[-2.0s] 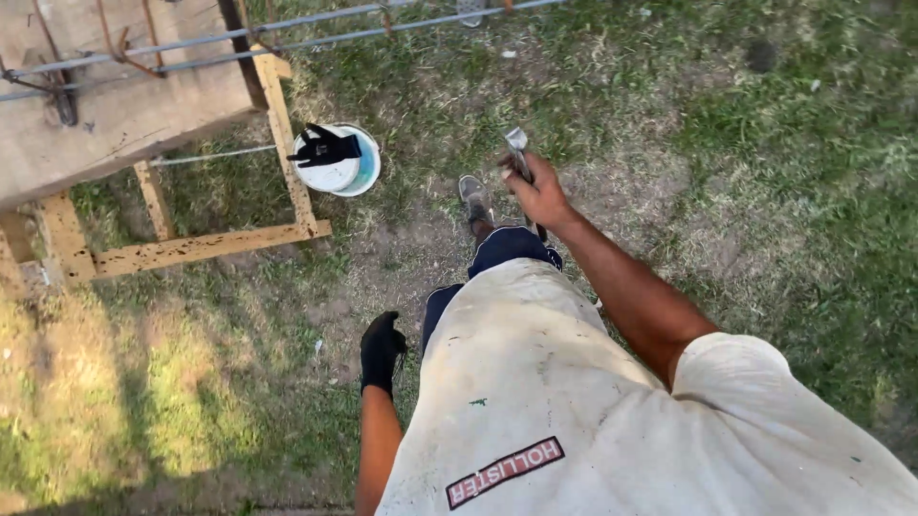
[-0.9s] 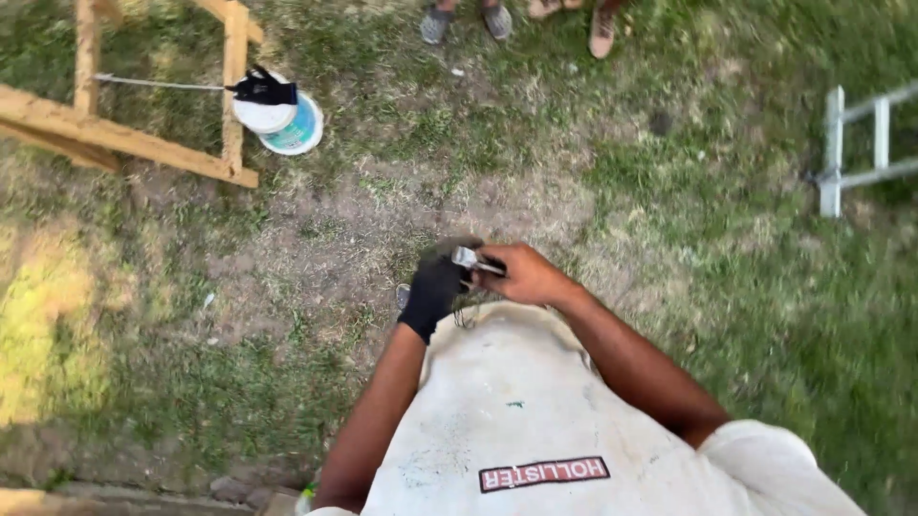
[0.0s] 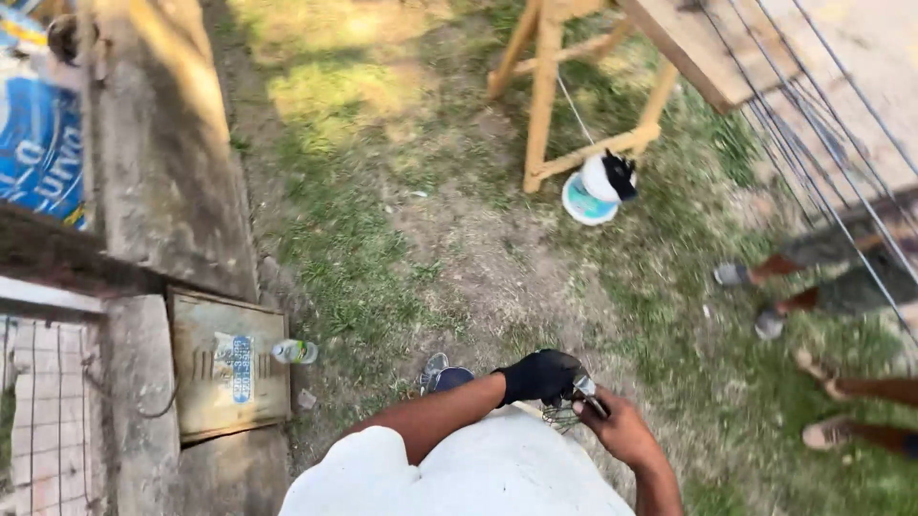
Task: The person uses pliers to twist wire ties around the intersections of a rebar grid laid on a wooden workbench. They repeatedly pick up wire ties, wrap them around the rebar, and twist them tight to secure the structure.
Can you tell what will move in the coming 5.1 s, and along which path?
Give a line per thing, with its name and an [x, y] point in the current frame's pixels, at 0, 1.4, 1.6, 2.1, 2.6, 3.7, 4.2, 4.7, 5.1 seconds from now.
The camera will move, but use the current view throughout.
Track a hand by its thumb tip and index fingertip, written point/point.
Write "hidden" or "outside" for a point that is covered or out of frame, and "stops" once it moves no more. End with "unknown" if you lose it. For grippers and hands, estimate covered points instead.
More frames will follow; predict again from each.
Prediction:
steel end-cutting pliers: [591, 400] [625, 401] [629, 404] [638, 407] [617, 412] [441, 469] [444, 439] [433, 459] [447, 470]
bundle of dark tie wire: [559, 411] [586, 400] [590, 396] [595, 388] [589, 388] [651, 356] [714, 465] [698, 406] [678, 432]
left hand: [577, 380]/[576, 391] [580, 434]/[605, 373] [582, 433]/[594, 377] [577, 400]/[575, 366] [583, 412]/[585, 365] [641, 352]/[643, 338] [659, 396]/[670, 401] [655, 393]/[658, 400] [643, 375]/[631, 391]
right hand: [576, 408]/[574, 400] [606, 390]/[603, 382] [609, 392]/[606, 385] [616, 390]/[613, 385] [596, 397]/[597, 392] [428, 513]/[385, 484] [683, 433]/[710, 418] [717, 411]/[720, 387] [665, 425]/[656, 411]

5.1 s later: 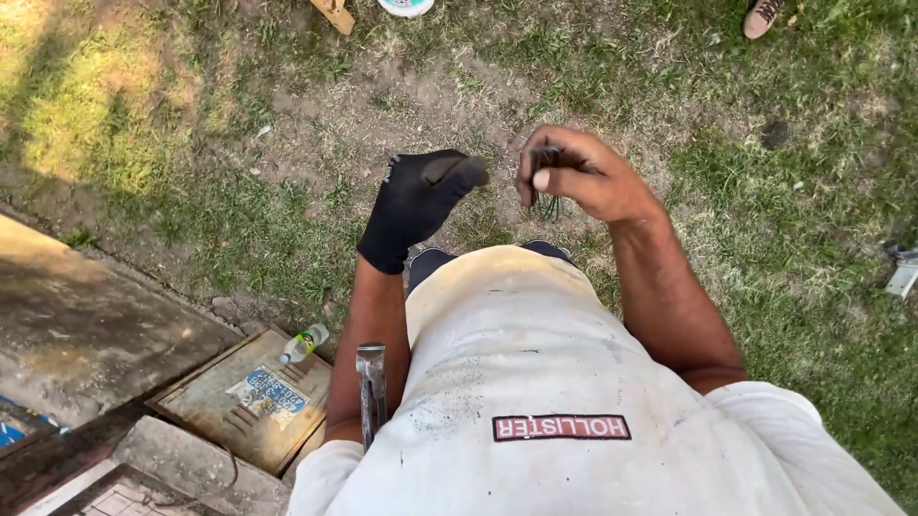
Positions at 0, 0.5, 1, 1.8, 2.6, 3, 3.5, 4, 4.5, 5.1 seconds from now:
steel end-cutting pliers: [372, 388] [401, 355] [387, 364] [403, 354] [416, 343] [420, 336] [418, 337] [417, 337] [412, 343] [400, 362]
bundle of dark tie wire: [546, 178] [553, 180] [552, 210] [568, 209] [555, 217] [549, 210] [540, 204] [529, 205] [503, 212] [503, 209]
left hand: [477, 156]/[481, 180] [485, 189]/[487, 200] [459, 219]/[460, 226] [476, 209]/[476, 217] [473, 235]/[481, 236] [468, 231]/[476, 235] [458, 217]/[460, 222] [452, 209]/[456, 212] [487, 225]/[488, 224] [492, 228]/[487, 225]
right hand: [532, 182]/[518, 176] [572, 153]/[551, 205] [555, 198]/[536, 227] [556, 189]/[543, 213] [545, 222]/[540, 231] [532, 220]/[533, 212] [522, 209]/[531, 206] [513, 210]/[523, 205] [501, 222]/[507, 216] [499, 210]/[498, 203]

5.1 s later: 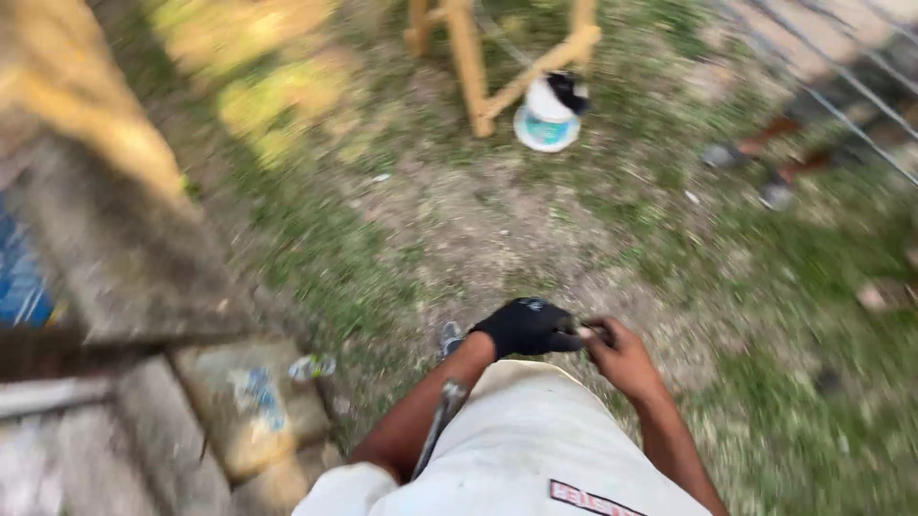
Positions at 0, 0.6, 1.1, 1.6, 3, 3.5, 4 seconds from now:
steel end-cutting pliers: [439, 423] [418, 402] [421, 399] [429, 412] [456, 405] [463, 396] [423, 411]
bundle of dark tie wire: [590, 333] [587, 342] [591, 346] [611, 332] [586, 322] [592, 317] [562, 295]
left hand: [578, 344]/[569, 339] [582, 339]/[573, 335] [581, 340]/[583, 333] [593, 321]/[585, 312] [589, 337]/[561, 334] [586, 326]/[580, 322] [554, 305]/[555, 295]
right hand: [585, 333]/[583, 326] [592, 351]/[588, 344] [601, 336]/[591, 348] [630, 316]/[614, 321] [594, 319]/[593, 324] [730, 390]/[788, 391] unknown

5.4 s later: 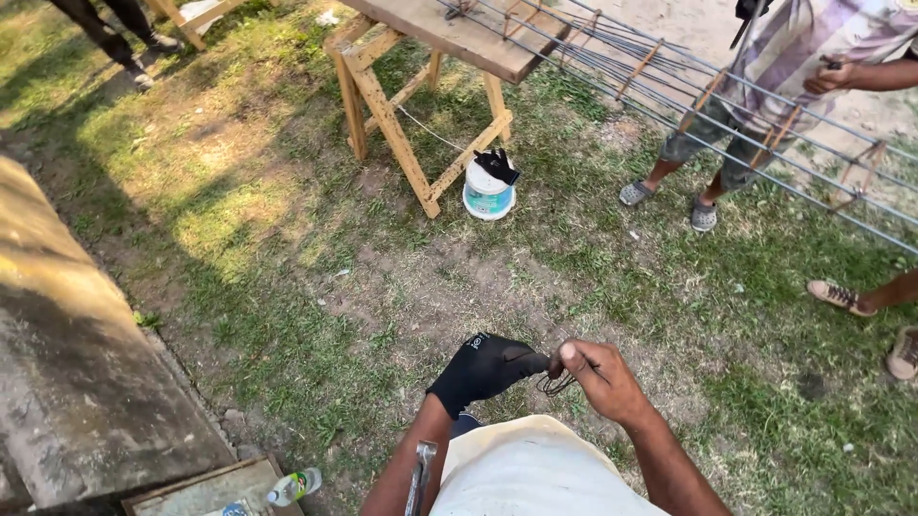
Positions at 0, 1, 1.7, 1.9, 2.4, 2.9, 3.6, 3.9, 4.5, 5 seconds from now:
steel end-cutting pliers: [420, 477] [437, 485] [443, 488] [446, 483] outside outside outside outside outside outside
bundle of dark tie wire: [561, 376] [605, 368] [593, 383] [575, 393] [541, 332] [562, 360] [608, 412] [607, 417] [582, 397] [564, 382]
left hand: [543, 363]/[523, 378] [537, 361]/[510, 378] [553, 372]/[548, 377] [556, 380]/[553, 385] [542, 350]/[532, 315] [560, 390]/[562, 346] [584, 399]/[599, 395] [560, 375]/[560, 347] [568, 408]/[586, 389] [545, 387]/[551, 371]
right hand: [566, 357]/[553, 373] [626, 340]/[595, 380] [599, 364]/[593, 389] [578, 375]/[576, 402] [573, 366]/[563, 344] [567, 379]/[562, 351] [593, 352]/[567, 347] [587, 339]/[557, 335] [551, 413]/[535, 348] [554, 393]/[550, 359]

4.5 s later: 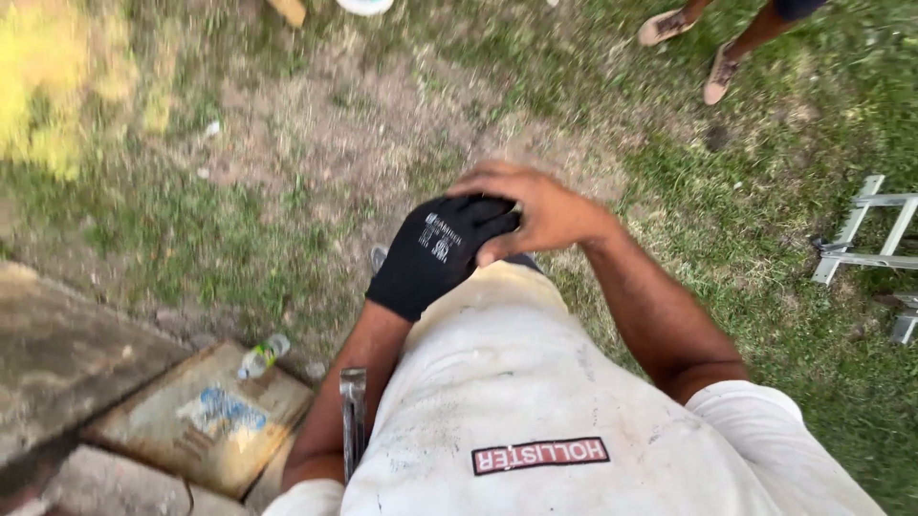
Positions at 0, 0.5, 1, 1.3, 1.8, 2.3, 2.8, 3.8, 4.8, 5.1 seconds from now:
bundle of dark tie wire: [514, 234] [493, 221] [498, 225] [500, 252] [490, 239] [489, 238] [490, 239] [492, 239] [502, 236] [505, 235]
left hand: [500, 248]/[517, 222] [473, 231]/[476, 211] [491, 220]/[486, 228] [496, 233]/[478, 247] [498, 245]/[464, 262] [504, 245]/[467, 257] [496, 244]/[467, 256] [504, 249]/[485, 248] [488, 263]/[473, 263] [477, 238]/[473, 239]
right hand: [482, 266]/[451, 196] [483, 237]/[473, 199] [488, 237]/[476, 216] [501, 237]/[473, 244] [487, 223]/[475, 236] [495, 227]/[491, 238] [498, 228]/[496, 237] [499, 228]/[497, 227] [468, 256]/[472, 227] [500, 249]/[488, 228]

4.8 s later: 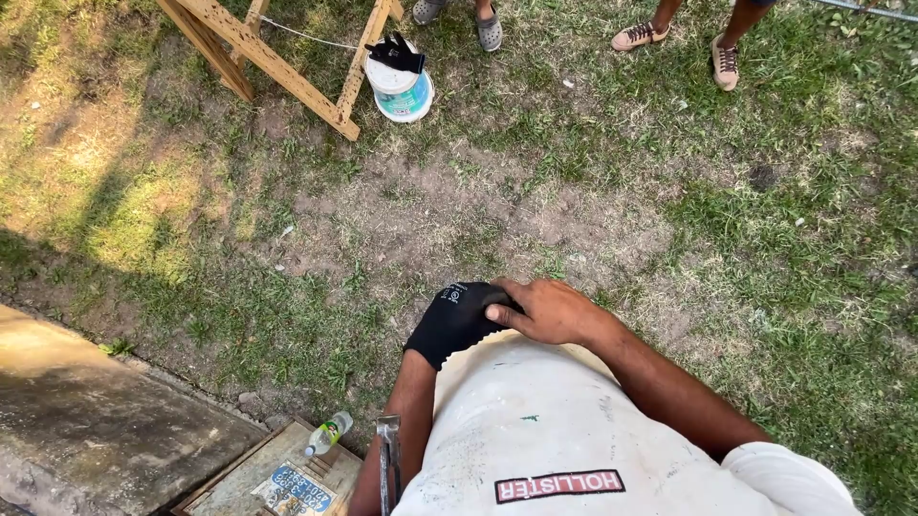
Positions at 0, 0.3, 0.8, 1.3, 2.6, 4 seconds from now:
bundle of dark tie wire: [522, 293] [525, 292] [524, 268] [529, 273] [539, 288] [537, 281]
left hand: [511, 320]/[499, 321] [499, 297]/[496, 299] [501, 273]/[506, 277] [485, 277]/[487, 276] [499, 283]/[501, 284] [508, 280]/[505, 270]
right hand: [491, 314]/[496, 289] [519, 306]/[508, 287] [525, 251]/[509, 245] [514, 270]/[508, 282] [537, 272]/[528, 301] [542, 262]/[540, 293]

